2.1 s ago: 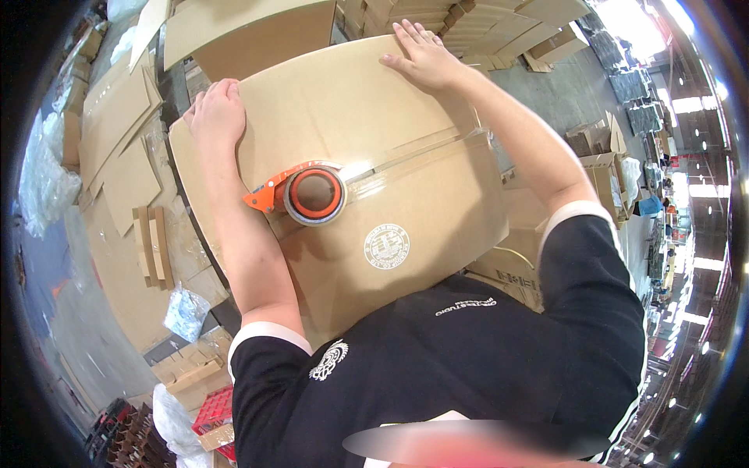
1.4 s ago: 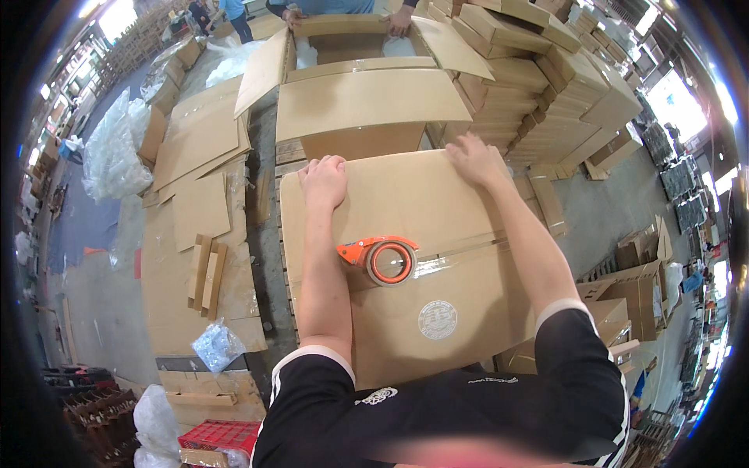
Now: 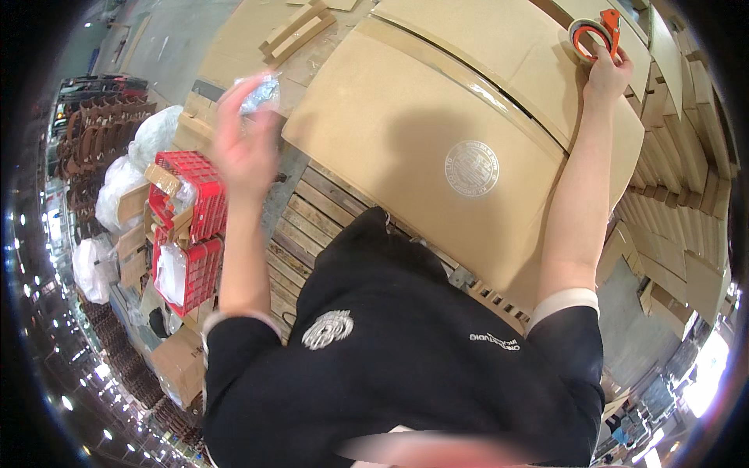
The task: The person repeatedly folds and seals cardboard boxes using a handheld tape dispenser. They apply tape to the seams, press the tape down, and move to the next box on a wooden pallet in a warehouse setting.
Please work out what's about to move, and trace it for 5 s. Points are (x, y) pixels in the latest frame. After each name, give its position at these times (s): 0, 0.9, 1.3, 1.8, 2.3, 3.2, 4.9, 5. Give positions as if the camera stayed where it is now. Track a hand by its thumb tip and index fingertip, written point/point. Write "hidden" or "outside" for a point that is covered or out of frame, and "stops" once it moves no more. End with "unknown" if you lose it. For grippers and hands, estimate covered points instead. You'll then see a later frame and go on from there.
orange tape dispenser with clear tape roll: (594, 39) (574, 37) (575, 71) (551, 66) (551, 66) (551, 66) (583, 51) (581, 57)
left hand: (265, 119)/(262, 94) outside (545, 16)/(527, 10) (545, 16)/(532, 11) outside (526, 16)/(509, 17) (579, 53)/(586, 51) (577, 52)/(584, 51)
right hand: (596, 43)/(613, 47) (581, 44)/(596, 45) (589, 77)/(595, 63) (409, 269)/(448, 299) (437, 207)/(462, 212) (645, 77)/(686, 96) (584, 85)/(594, 64) (581, 80)/(593, 58)

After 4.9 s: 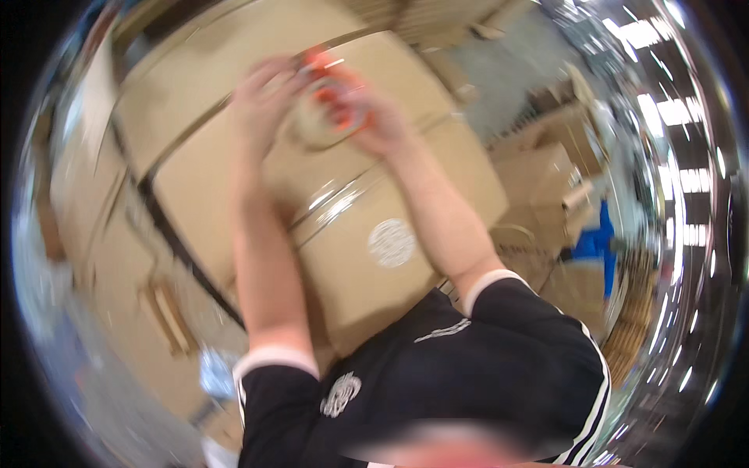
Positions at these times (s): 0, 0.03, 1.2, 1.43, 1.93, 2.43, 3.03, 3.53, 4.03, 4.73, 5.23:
orange tape dispenser with clear tape roll: (329, 103) (330, 104) (315, 106) (329, 110) (342, 112) (332, 110) (340, 125) (340, 113) (336, 114) (354, 117) (309, 120)
left hand: (300, 80)/(295, 68) (297, 82)/(295, 70) (263, 79)/(265, 70) (291, 95)/(287, 87) (311, 88)/(309, 87) (291, 78)/(284, 78) (269, 105)/(252, 97) (299, 84)/(297, 87) (281, 78)/(284, 77) (293, 77)/(295, 69) (228, 67)/(248, 61)
right hand: (344, 101)/(317, 71) (340, 103)/(313, 70) (315, 106)/(308, 81) (331, 113)/(323, 86) (362, 108)/(340, 88) (355, 101)/(332, 89) (359, 106)/(327, 95) (361, 101)/(330, 87) (356, 106)/(326, 93) (365, 103)/(330, 91) (311, 111)/(305, 102)

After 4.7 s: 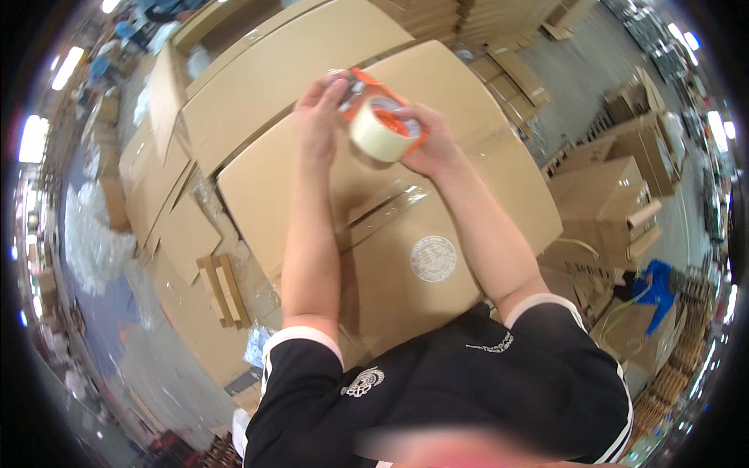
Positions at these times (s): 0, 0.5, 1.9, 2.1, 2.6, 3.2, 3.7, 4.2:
orange tape dispenser with clear tape roll: (379, 121) (328, 119) (343, 107) (348, 98) (347, 100) (365, 129) (398, 180) (415, 199)
left hand: (334, 84)/(337, 75) (277, 75)/(298, 69) (308, 113)/(312, 100) (311, 111)/(315, 101) (313, 112)/(317, 104) (316, 87)/(327, 78) (351, 99)/(333, 89) (357, 107)/(332, 88)
right hand: (399, 107)/(368, 96) (352, 115)/(348, 106) (314, 82)/(323, 81) (328, 90)/(341, 83) (327, 89)/(333, 81) (346, 116)/(355, 113) (390, 164)/(390, 157) (390, 178)/(402, 175)

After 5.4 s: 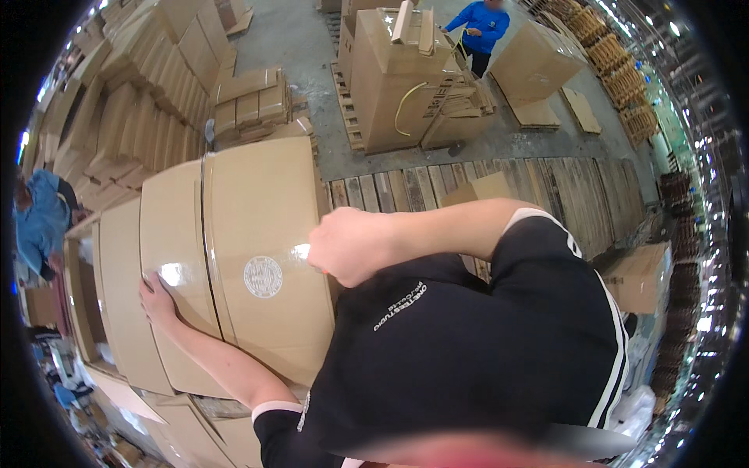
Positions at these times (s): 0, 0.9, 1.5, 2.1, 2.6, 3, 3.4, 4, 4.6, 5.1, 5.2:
orange tape dispenser with clear tape roll: (324, 252) (291, 194) (274, 160) (259, 206) (266, 213) (265, 219) (266, 216) (269, 205) (287, 196) (281, 197) (281, 197)
left hand: (152, 272)/(139, 279) (152, 275)/(141, 280) (154, 300)/(145, 304) (204, 326)/(185, 339) (216, 341)/(197, 353) (217, 334)/(198, 343) (216, 331)/(197, 338) (222, 353)/(204, 358) (225, 364)/(208, 370) stops
right hand: (348, 266)/(339, 264) (367, 228)/(361, 221) (281, 161)/(253, 145) (266, 205)/(237, 201) (269, 211)/(241, 211) (269, 213)/(240, 216) (268, 211)/(240, 212) (269, 196)/(245, 203) (287, 191)/(255, 200) stops

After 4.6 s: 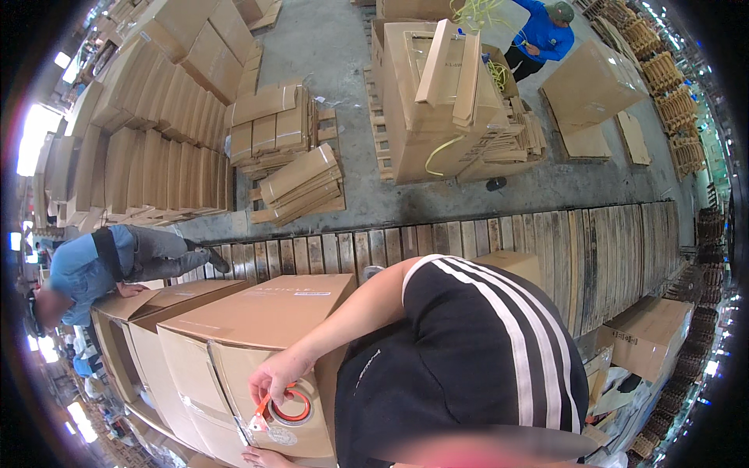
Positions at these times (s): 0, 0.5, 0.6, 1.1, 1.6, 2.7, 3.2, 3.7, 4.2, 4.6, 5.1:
orange tape dispenser with clear tape roll: (283, 405) (278, 403) (278, 404) (279, 402) (286, 405) (282, 396) outside outside outside outside (236, 403)
left hand: (250, 447)/(238, 448) (248, 445)/(237, 445) (249, 445)/(238, 446) (251, 447)/(240, 448) (246, 445)/(237, 450) (272, 439)/(251, 444) (265, 435)/(244, 437) (263, 432)/(242, 434) (270, 436)/(247, 439) (275, 439)/(253, 444) (308, 449)/(317, 452)
right hand: (282, 407)/(258, 405) (277, 404)/(254, 401) (278, 404)/(255, 401) (278, 402)/(256, 400) (282, 405)/(260, 407) (282, 396)/(258, 385) outside outside/(281, 467) outside outside (234, 407)/(234, 405)

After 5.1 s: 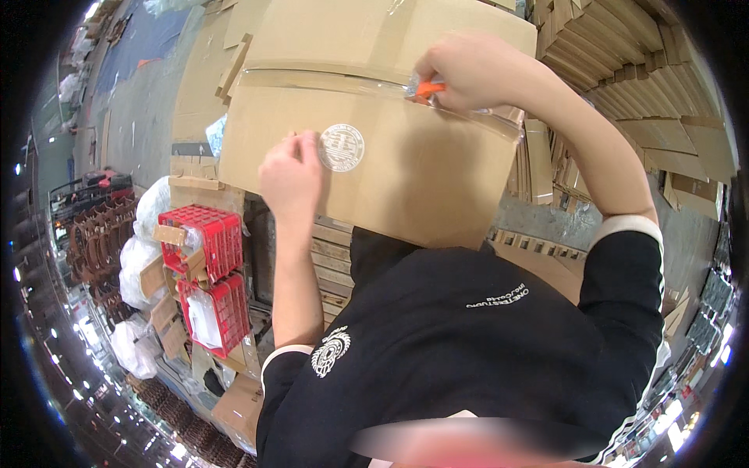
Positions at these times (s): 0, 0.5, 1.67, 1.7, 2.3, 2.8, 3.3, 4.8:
orange tape dispenser with clear tape roll: (445, 94) (481, 102) (540, 70) (546, 73) (537, 141) (543, 220) (550, 185) (471, 295)
left hand: (307, 139)/(290, 141) (402, 47)/(369, 16) (501, 120)/(483, 65) (502, 120)/(484, 64) (510, 82)/(505, 72) (504, 111)/(512, 94) (495, 201)/(489, 188) (531, 144)/(525, 132)
right hand: (443, 88)/(439, 84) (460, 99)/(467, 89) (540, 69)/(534, 58) (539, 72)/(535, 63) (543, 147)/(542, 142) (542, 225)/(538, 218) (539, 175)/(540, 170) (469, 301)/(477, 283)

